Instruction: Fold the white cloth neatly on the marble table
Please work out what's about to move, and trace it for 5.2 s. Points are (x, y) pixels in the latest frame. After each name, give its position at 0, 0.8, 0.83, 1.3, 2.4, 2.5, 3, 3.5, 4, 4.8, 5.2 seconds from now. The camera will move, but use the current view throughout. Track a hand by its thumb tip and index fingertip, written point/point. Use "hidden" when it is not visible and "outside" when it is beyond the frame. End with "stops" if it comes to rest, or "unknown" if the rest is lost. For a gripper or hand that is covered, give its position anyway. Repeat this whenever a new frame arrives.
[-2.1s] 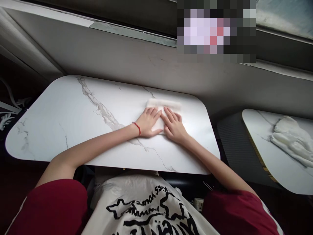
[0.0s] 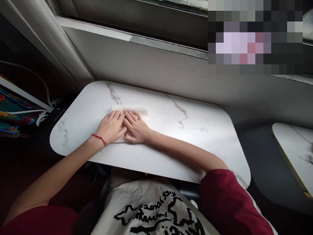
folded white cloth: (129, 123) (102, 97) (101, 98) (85, 127) (137, 139) (138, 131) (160, 101) (163, 113) (168, 137) (186, 115) (203, 151)
left hand: (124, 125)/(125, 117) (95, 99)/(96, 93) (93, 101)/(93, 95) (82, 135)/(78, 127) (136, 146)/(132, 134) (137, 138)/(133, 127) (158, 103)/(155, 95) (160, 119)/(156, 110) (168, 139)/(164, 128) (182, 119)/(179, 108) (198, 154)/(197, 138)
right hand: (124, 134)/(122, 118) (93, 105)/(94, 94) (91, 107)/(92, 96) (80, 146)/(77, 130) (141, 154)/(133, 143) (142, 145)/(134, 135) (159, 109)/(155, 99) (161, 125)/(156, 115) (170, 147)/(166, 139) (181, 124)/(179, 111) (195, 161)/(196, 143)

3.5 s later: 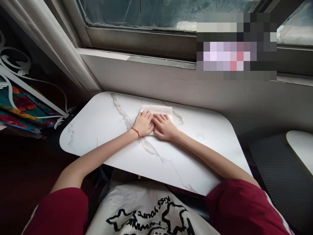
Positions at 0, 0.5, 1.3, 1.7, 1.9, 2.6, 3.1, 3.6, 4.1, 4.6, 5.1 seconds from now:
folded white cloth: (156, 119) (161, 142) (180, 121) (195, 157) (201, 140) (214, 122) (217, 165) (190, 118) (186, 116) (183, 154) (164, 114)
left hand: (154, 125)/(151, 117) (160, 144)/(158, 133) (176, 125)/(174, 115) (190, 160)/(191, 144) (195, 142)/(195, 129) (210, 124)/(210, 115) (213, 169)/(215, 153) (187, 121)/(187, 111) (182, 117)/(182, 109) (176, 161)/(177, 144) (160, 119)/(158, 109)
right hand: (154, 130)/(150, 121) (161, 151)/(158, 143) (175, 130)/(174, 117) (186, 167)/(187, 148) (192, 147)/(191, 133) (207, 128)/(208, 117) (209, 174)/(211, 156) (185, 124)/(185, 113) (179, 121)/(181, 110) (176, 166)/(174, 148) (159, 121)/(157, 112)

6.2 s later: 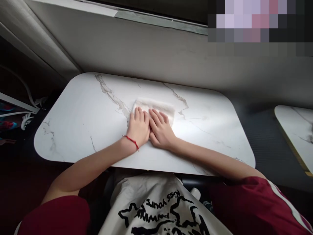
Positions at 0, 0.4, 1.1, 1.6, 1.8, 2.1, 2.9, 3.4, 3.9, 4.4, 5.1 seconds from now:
folded white cloth: (152, 119) (122, 88) (106, 107) (72, 120) (86, 100) (113, 90) (153, 92) (155, 89) (155, 91) (176, 128) (190, 96)
left hand: (148, 125)/(145, 112) (121, 95)/(113, 86) (106, 120)/(97, 110) (80, 136)/(61, 125) (87, 114)/(75, 104) (112, 101)/(105, 89) (147, 101)/(144, 89) (152, 96)/(148, 85) (154, 97)/(150, 87) (175, 138)/(171, 124) (187, 101)/(185, 91)
right hand: (148, 132)/(145, 115) (122, 96)/(115, 89) (107, 121)/(99, 110) (76, 138)/(64, 129) (87, 113)/(79, 105) (116, 99)/(111, 91) (148, 100)/(145, 92) (155, 94)/(150, 88) (157, 97)/(152, 90) (180, 137)/(173, 125) (191, 101)/(186, 95)

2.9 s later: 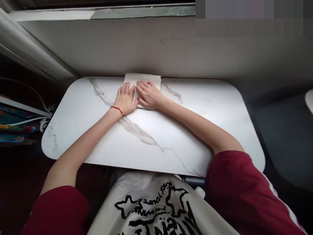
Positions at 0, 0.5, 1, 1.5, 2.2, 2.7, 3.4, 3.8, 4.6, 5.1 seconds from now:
folded white cloth: (142, 90) (145, 86) (145, 88) (165, 126) (184, 90) (200, 131) (216, 100) (221, 100) (235, 124) (184, 102)
left hand: (137, 100)/(134, 88) (143, 94)/(139, 83) (144, 95)/(140, 85) (165, 136)/(162, 122) (180, 96)/(178, 85) (199, 140)/(196, 126) (210, 108)/(208, 93) (213, 108)/(212, 93) (227, 132)/(229, 115) (179, 112)/(177, 98)
right hand: (138, 99)/(135, 91) (145, 92)/(140, 86) (146, 95)/(141, 88) (168, 136)/(159, 124) (184, 96)/(179, 89) (203, 143)/(196, 126) (213, 108)/(208, 96) (220, 111)/(214, 98) (235, 134)/(230, 119) (186, 113)/(179, 101)

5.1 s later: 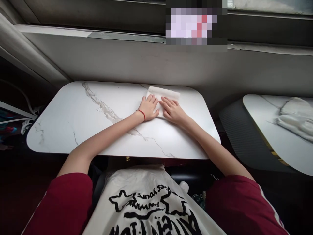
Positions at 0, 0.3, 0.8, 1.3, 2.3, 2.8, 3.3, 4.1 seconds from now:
folded white cloth: (162, 102) (172, 133) (176, 111) (156, 101) (135, 93) (131, 95) (111, 131) (100, 92)
left hand: (159, 110)/(158, 99) (170, 139)/(167, 123) (174, 119)/(173, 106) (153, 109)/(152, 98) (134, 99)/(130, 89) (128, 100)/(126, 94) (101, 134)/(103, 125) (95, 89)/(96, 86)
right hand: (164, 111)/(159, 102) (176, 140)/(170, 125) (180, 118)/(174, 108) (156, 110)/(152, 100) (136, 100)/(133, 92) (129, 103)/(128, 96) (102, 150)/(102, 141) (91, 101)/(93, 94)

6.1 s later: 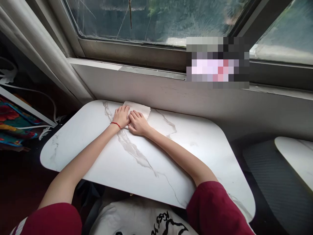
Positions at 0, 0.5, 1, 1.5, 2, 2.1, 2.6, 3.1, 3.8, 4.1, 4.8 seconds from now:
folded white cloth: (135, 115) (144, 129) (153, 162) (148, 119) (153, 143) (154, 161) (157, 151) (156, 120) (148, 176) (154, 165) (177, 129)
left hand: (129, 115)/(130, 109) (135, 127)/(137, 122) (149, 149)/(148, 149) (141, 127)/(141, 119) (145, 135)/(140, 137) (147, 146)/(138, 147) (150, 142)/(144, 141) (146, 134)/(147, 123) (147, 152)/(149, 152) (152, 143)/(155, 142) (169, 119)/(170, 117)
right hand: (128, 124)/(129, 119) (133, 140)/(133, 134) (146, 160)/(148, 161) (144, 124)/(142, 114) (148, 137)/(151, 138) (150, 148)/(153, 150) (150, 143)/(153, 144) (154, 119)/(152, 115) (150, 159)/(152, 165) (151, 149)/(154, 151) (171, 126)/(171, 118)

